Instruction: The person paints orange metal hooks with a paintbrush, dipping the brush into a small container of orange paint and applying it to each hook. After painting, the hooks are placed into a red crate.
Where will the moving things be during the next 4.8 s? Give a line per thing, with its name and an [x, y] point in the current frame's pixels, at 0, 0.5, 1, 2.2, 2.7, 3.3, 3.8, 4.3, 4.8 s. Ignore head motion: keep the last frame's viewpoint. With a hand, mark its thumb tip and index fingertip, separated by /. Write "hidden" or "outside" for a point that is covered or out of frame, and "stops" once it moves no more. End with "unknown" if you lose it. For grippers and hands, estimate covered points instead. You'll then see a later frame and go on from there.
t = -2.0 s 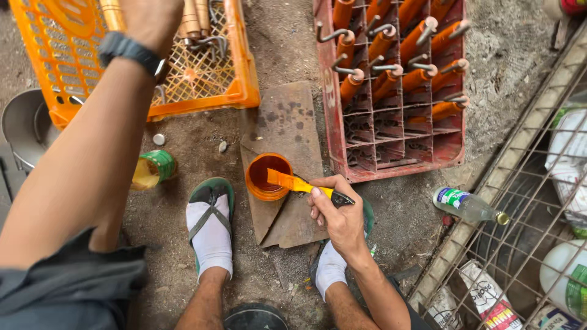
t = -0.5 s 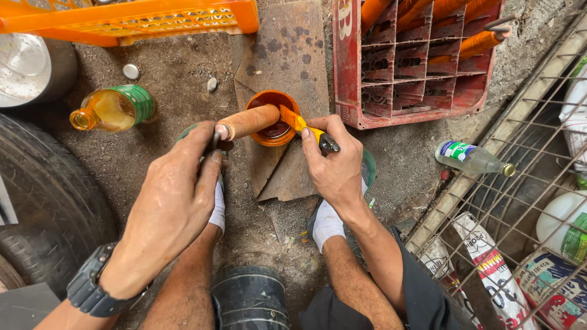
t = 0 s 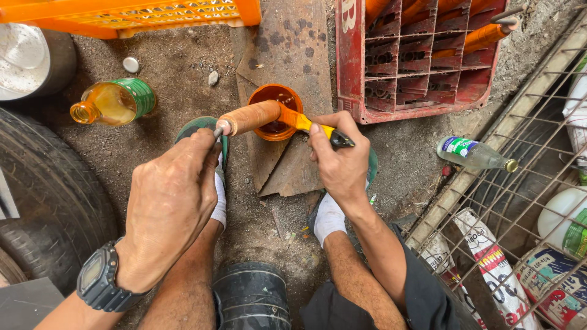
yellow paintbrush with black tip: [314, 127] [313, 138] [314, 139] [315, 126] [318, 138] [325, 129] [304, 121] [317, 141] [313, 146]
left hand: [214, 156]/[213, 137] [214, 155]/[214, 142] [215, 156]/[217, 139] [203, 130]/[201, 114] [208, 130]/[203, 115] [209, 127]/[204, 112] [210, 117]/[212, 103] [216, 118]/[217, 104] [217, 117]/[218, 104]
right hand: [313, 127]/[314, 125] [335, 139]/[327, 133] [338, 138]/[330, 133] [323, 127]/[320, 121] [343, 138]/[334, 131] [337, 127]/[333, 124] [301, 121]/[307, 117] [333, 142]/[327, 135] [337, 143]/[329, 138]

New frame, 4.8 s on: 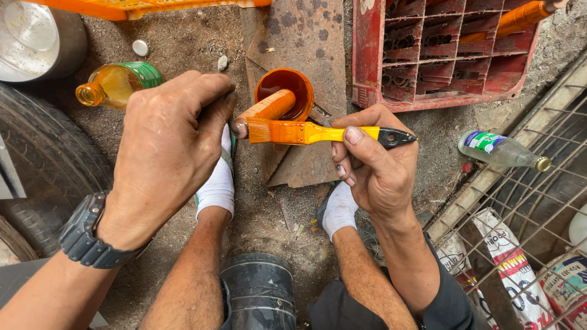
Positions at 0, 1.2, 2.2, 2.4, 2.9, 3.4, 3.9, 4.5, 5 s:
yellow paintbrush with black tip: [330, 135] [327, 115] [340, 111] [328, 112] [325, 110] [335, 123] [330, 142] [340, 137] [342, 130]
metal hook with grooved wooden handle: [261, 111] [270, 102] [261, 100] [262, 106] [262, 108] [271, 110] [273, 112] [281, 112] [279, 111]
left hand: [228, 101]/[230, 86] [229, 124]/[257, 107] [224, 159]/[259, 123] [225, 175]/[258, 138] [233, 178]/[257, 145] [254, 179]/[269, 153] [256, 184]/[273, 159] [258, 184]/[274, 156] [248, 174]/[265, 151]
right hand: [356, 132]/[348, 127] [338, 116]/[334, 111] [348, 112]/[346, 110] [328, 111]/[334, 110] [323, 113]/[331, 109] [338, 123]/[340, 123] [349, 145]/[341, 137] [356, 138]/[347, 132] [354, 128]/[348, 125]

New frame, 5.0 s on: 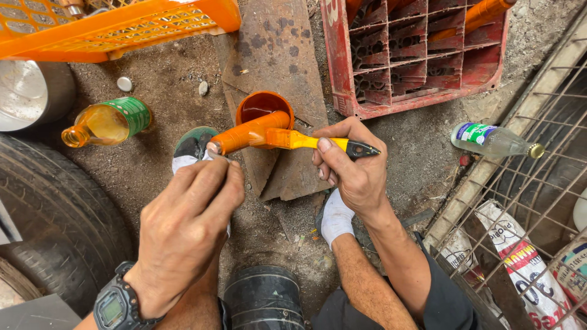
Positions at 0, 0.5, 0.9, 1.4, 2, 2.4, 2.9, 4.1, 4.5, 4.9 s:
yellow paintbrush with black tip: [315, 143] [321, 135] [315, 137] [324, 140] [313, 142] [304, 139] [305, 140] [297, 137] [297, 136] [302, 162]
metal hook with grooved wooden handle: [247, 134] [195, 104] [316, 38] outside [441, 24] stops
metal hook with reddish wooden handle: hidden outside outside outside outside outside outside [224, 142] stops
left hand: [224, 196]/[236, 174] [170, 184]/[175, 154] [264, 146]/[310, 91] [480, 47]/[487, 34] outside outside outside [210, 160]/[198, 112] [200, 157]/[188, 125] [203, 156]/[191, 128]
right hand: [325, 140]/[321, 137] [331, 135]/[327, 132] [325, 142]/[320, 138] [325, 143]/[321, 138] [323, 143]/[319, 138] [316, 142]/[311, 136] [316, 141]/[310, 136] [294, 140]/[301, 131] [298, 139]/[300, 135] [318, 166]/[313, 158]

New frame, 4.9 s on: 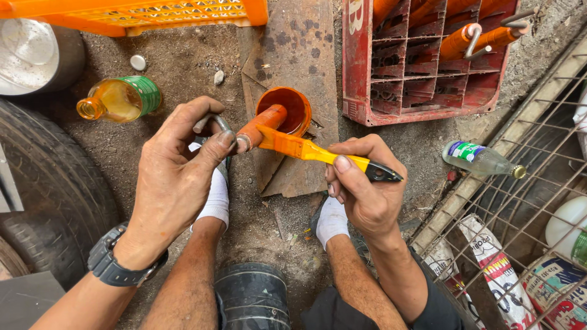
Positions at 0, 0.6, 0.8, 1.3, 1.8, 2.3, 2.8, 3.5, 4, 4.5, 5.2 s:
yellow paintbrush with black tip: [327, 156] [327, 153] [335, 142] [311, 120] [327, 148] [326, 147] [326, 132] [323, 134] [325, 138] [335, 127] [326, 138]
metal hook with reddish wooden handle: [259, 126] [259, 125] [257, 127] [261, 131] [263, 128] [266, 127] [272, 126] [267, 122] [276, 119] [264, 128] [259, 129]
left hand: [230, 139]/[221, 110] [231, 139]/[223, 109] [228, 136]/[215, 104] [233, 145]/[226, 109] [234, 148]/[237, 112] [233, 151]/[242, 111] [234, 148]/[258, 126] [229, 161]/[256, 130] [234, 161]/[261, 128] [242, 189]/[270, 158] [233, 209]/[262, 174]
right hand: [343, 161]/[338, 153] [350, 156]/[344, 148] [350, 143]/[345, 137] [307, 120]/[313, 116] [344, 147]/[338, 142] [350, 145]/[341, 139] [328, 132]/[328, 130] [329, 135]/[325, 131] [346, 133]/[333, 130] [339, 126]/[337, 124] [335, 138]/[329, 135]

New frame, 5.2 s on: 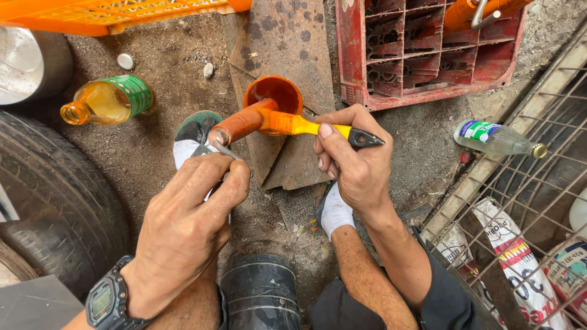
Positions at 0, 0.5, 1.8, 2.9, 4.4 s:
yellow paintbrush with black tip: [318, 128] [314, 135] [316, 122] [327, 117] [343, 116]
left hand: [222, 209]/[246, 171] [222, 212]/[247, 171] [211, 186]/[216, 159] [198, 175]/[201, 143] [162, 167]/[174, 154]
right hand: [327, 128]/[322, 125] [342, 133]/[331, 127] [319, 120]/[317, 119] [338, 114]/[334, 113] [355, 118]/[351, 115]

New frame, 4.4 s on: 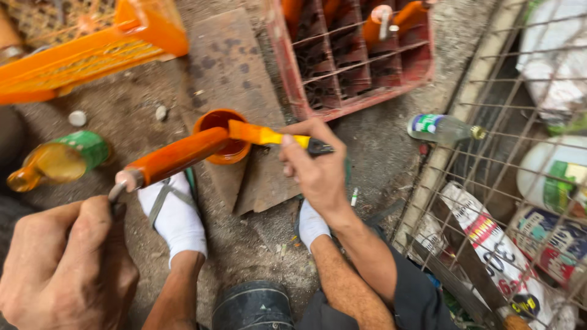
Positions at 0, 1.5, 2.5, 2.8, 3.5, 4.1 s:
yellow paintbrush with black tip: [279, 138] [257, 154] [258, 155] [263, 150] [254, 150] [252, 148]
metal hook with reddish wooden handle: [172, 159] [294, 55] stops
metal hook with pale wooden handle: hidden hidden hidden hidden [162, 155] [180, 159]
left hand: [106, 218]/[113, 204] outside outside outside [129, 187]/[123, 195] [155, 199]/[148, 191]
right hand: [289, 139]/[287, 136] [262, 154]/[259, 151] [265, 155]/[261, 151] [269, 152]/[267, 149] [255, 152]/[260, 148] [251, 149]/[256, 147]

